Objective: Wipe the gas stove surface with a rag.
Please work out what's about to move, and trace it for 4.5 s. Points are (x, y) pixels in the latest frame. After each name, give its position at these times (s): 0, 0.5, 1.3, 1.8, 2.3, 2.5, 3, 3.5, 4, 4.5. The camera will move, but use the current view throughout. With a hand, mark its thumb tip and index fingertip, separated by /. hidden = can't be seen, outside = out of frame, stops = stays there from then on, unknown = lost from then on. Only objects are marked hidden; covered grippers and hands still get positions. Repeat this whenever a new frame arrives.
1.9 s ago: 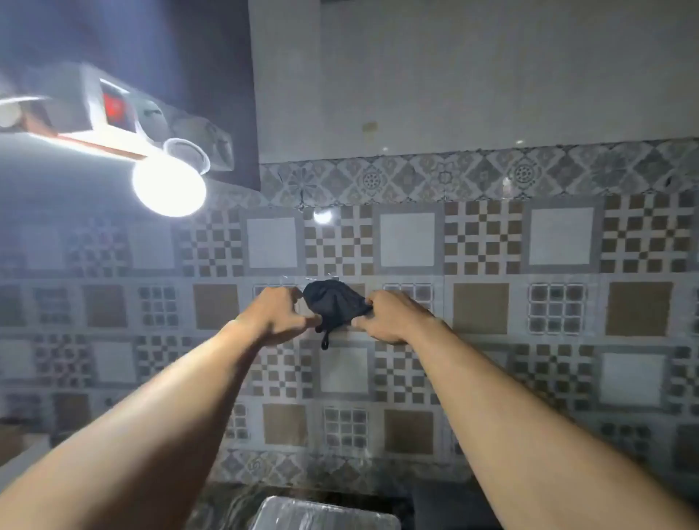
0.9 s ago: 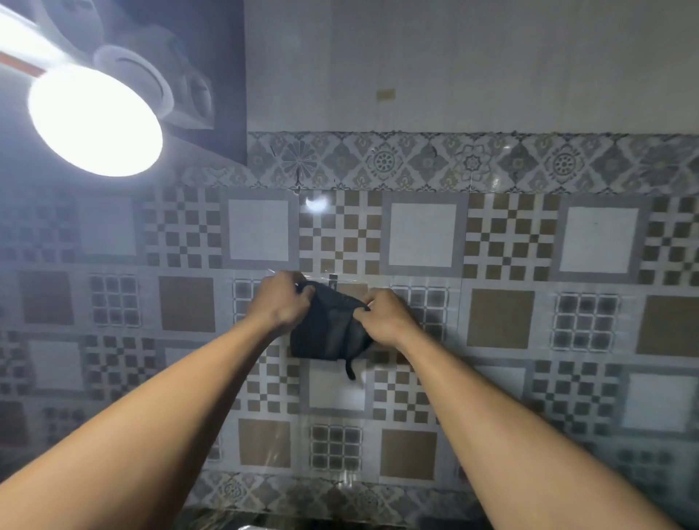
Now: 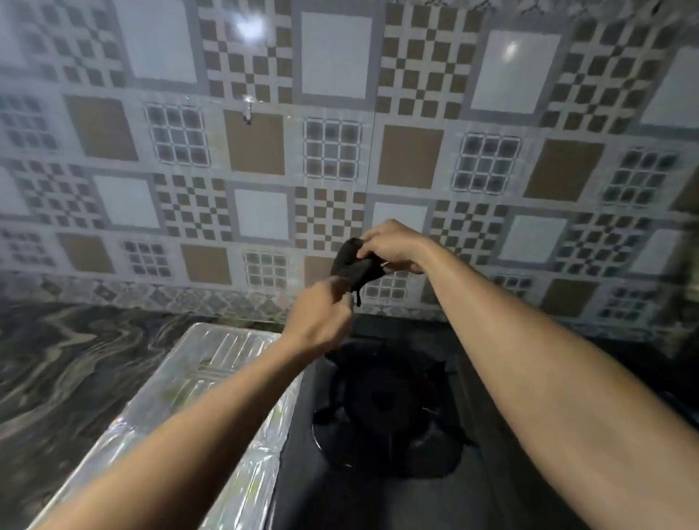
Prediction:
black cloth rag: (355, 266) (342, 298) (332, 329) (370, 328) (414, 329) (430, 332) (469, 326) (540, 332) (531, 354) (464, 372)
left hand: (347, 294)/(354, 294) (395, 382)/(363, 344) (382, 370)/(353, 337) (393, 367)/(358, 336) (422, 352)/(391, 322) (428, 350)/(402, 318) (433, 354)/(423, 326) (439, 355)/(431, 326) (433, 356)/(427, 331) (435, 355)/(424, 329)
right hand: (362, 256)/(358, 256) (361, 279)/(337, 286) (335, 320)/(310, 309) (374, 325)/(348, 313) (427, 333)/(406, 315) (442, 337)/(422, 311) (474, 337)/(474, 317) (535, 350)/(549, 330) (527, 362)/(525, 347) (467, 387)/(457, 368)

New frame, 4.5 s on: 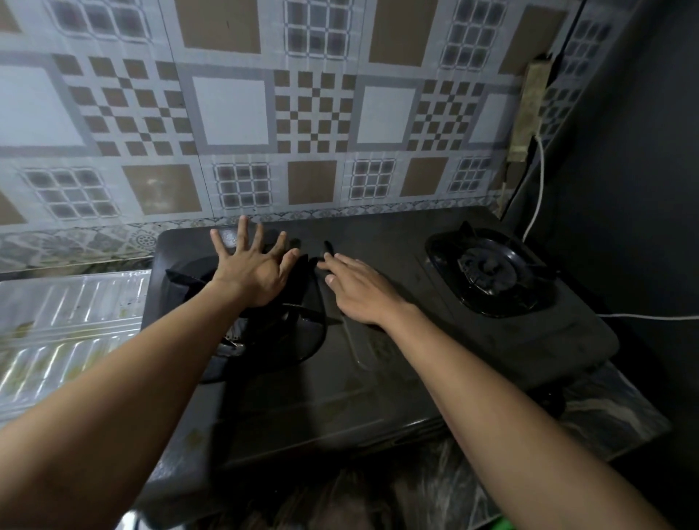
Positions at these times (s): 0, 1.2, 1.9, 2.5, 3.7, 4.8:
black cloth rag: (327, 262) (415, 291) (342, 342) (428, 312) (399, 357) (525, 321)
left hand: (294, 252)/(284, 229) (311, 281)/(294, 248) (307, 283)/(293, 253) (333, 300)/(319, 266) (336, 300)/(329, 274) (463, 331)/(430, 290)
right hand: (330, 275)/(321, 260) (420, 303)/(422, 279) (358, 367)/(339, 337) (439, 329)/(431, 309) (399, 387)/(404, 342) (522, 336)/(529, 312)

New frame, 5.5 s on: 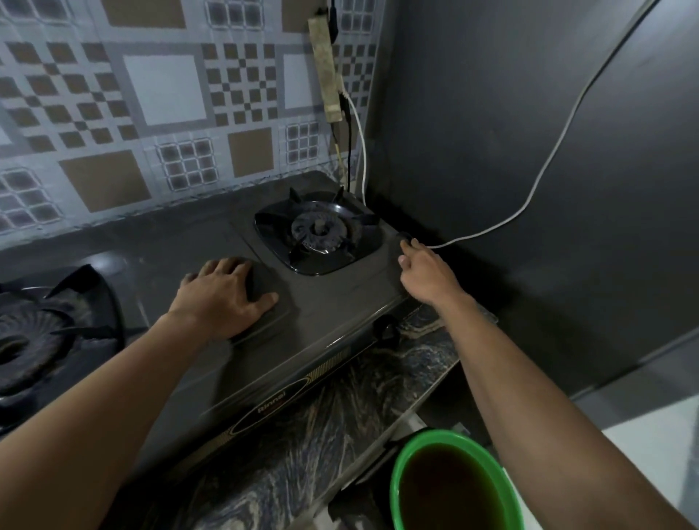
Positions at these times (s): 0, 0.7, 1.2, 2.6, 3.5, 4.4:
black cloth rag: (405, 243) (355, 191) (311, 172) (209, 197) (129, 369) outside
left hand: (279, 294)/(251, 259) (281, 283)/(249, 252) (273, 277)/(244, 248) (182, 265)/(166, 239) outside outside
right hand: (404, 256)/(404, 241) (360, 200)/(349, 191) (319, 174)/(307, 167) (228, 197)/(201, 188) (139, 381)/(139, 345) outside

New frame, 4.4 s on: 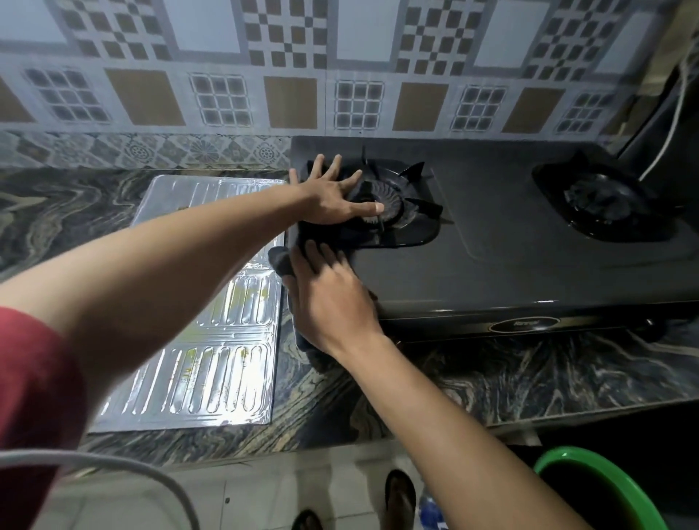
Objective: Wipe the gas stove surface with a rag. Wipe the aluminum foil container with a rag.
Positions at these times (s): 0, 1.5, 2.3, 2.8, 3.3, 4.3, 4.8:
black cloth rag: (283, 261) (209, 209) (148, 176) (192, 184) (189, 197) (179, 205) (204, 194)
left hand: (381, 208)/(360, 170) (177, 191)/(156, 155) (126, 154)/(129, 147) (175, 171)/(172, 163) (158, 200)/(157, 168) (144, 221)/(160, 177) (144, 222)/(160, 177)
right hand: (291, 276)/(301, 249) (217, 203)/(195, 179) (154, 150)/(151, 147) (199, 161)/(202, 164) (185, 183)/(202, 162) (155, 205)/(162, 190) (179, 191)/(192, 175)

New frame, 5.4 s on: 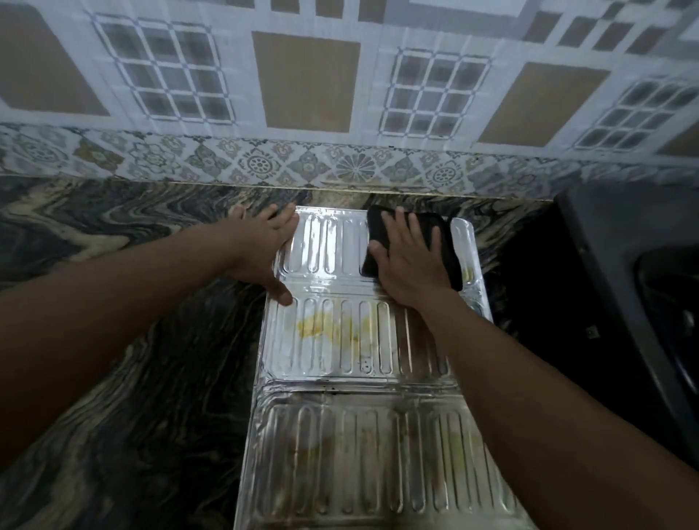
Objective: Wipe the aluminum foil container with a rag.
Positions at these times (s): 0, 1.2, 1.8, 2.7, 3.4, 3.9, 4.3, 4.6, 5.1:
black cloth rag: (410, 247) (350, 307) (442, 344) (401, 375) (402, 440) (434, 442) (463, 470) (319, 485) (454, 515)
left hand: (291, 305)/(297, 212) (291, 304)/(298, 226) (293, 307)/(299, 226) (276, 366)/(297, 259) (269, 353)/(295, 257) (280, 438)/(302, 316) (282, 410)/(302, 312) (276, 405)/(301, 313) (277, 402)/(300, 313)
right hand: (376, 240)/(385, 211) (317, 316)/(316, 280) (415, 348)/(418, 309) (369, 378)/(367, 337) (370, 454)/(367, 401) (394, 448)/(398, 393) (431, 470)/(446, 418) (273, 508)/(280, 443) (417, 526)/(421, 459)

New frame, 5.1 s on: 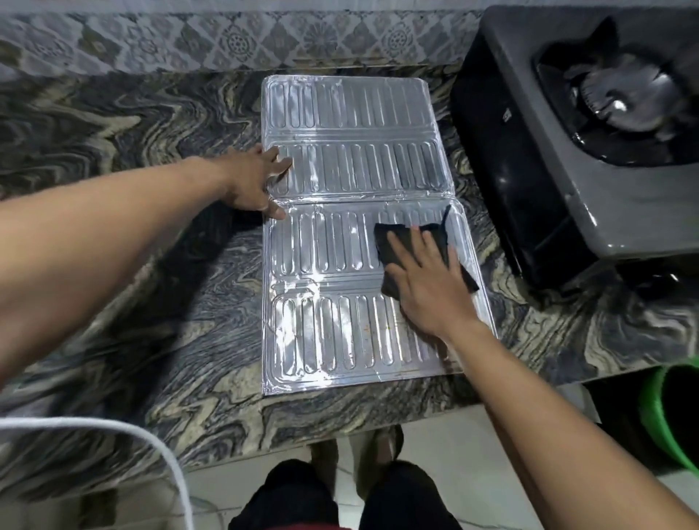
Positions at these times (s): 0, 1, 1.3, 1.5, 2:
black cloth rag: (419, 258) (303, 322) (433, 310) (442, 310) (392, 323)
left hand: (285, 216)/(292, 154) (289, 238)/(303, 184) (288, 238)/(299, 184) (296, 249)/(304, 191) (293, 305)/(297, 235)
right hand: (395, 266)/(395, 232) (275, 352)/(265, 314) (405, 318)/(409, 280) (415, 314)/(419, 277) (362, 330)/(371, 290)

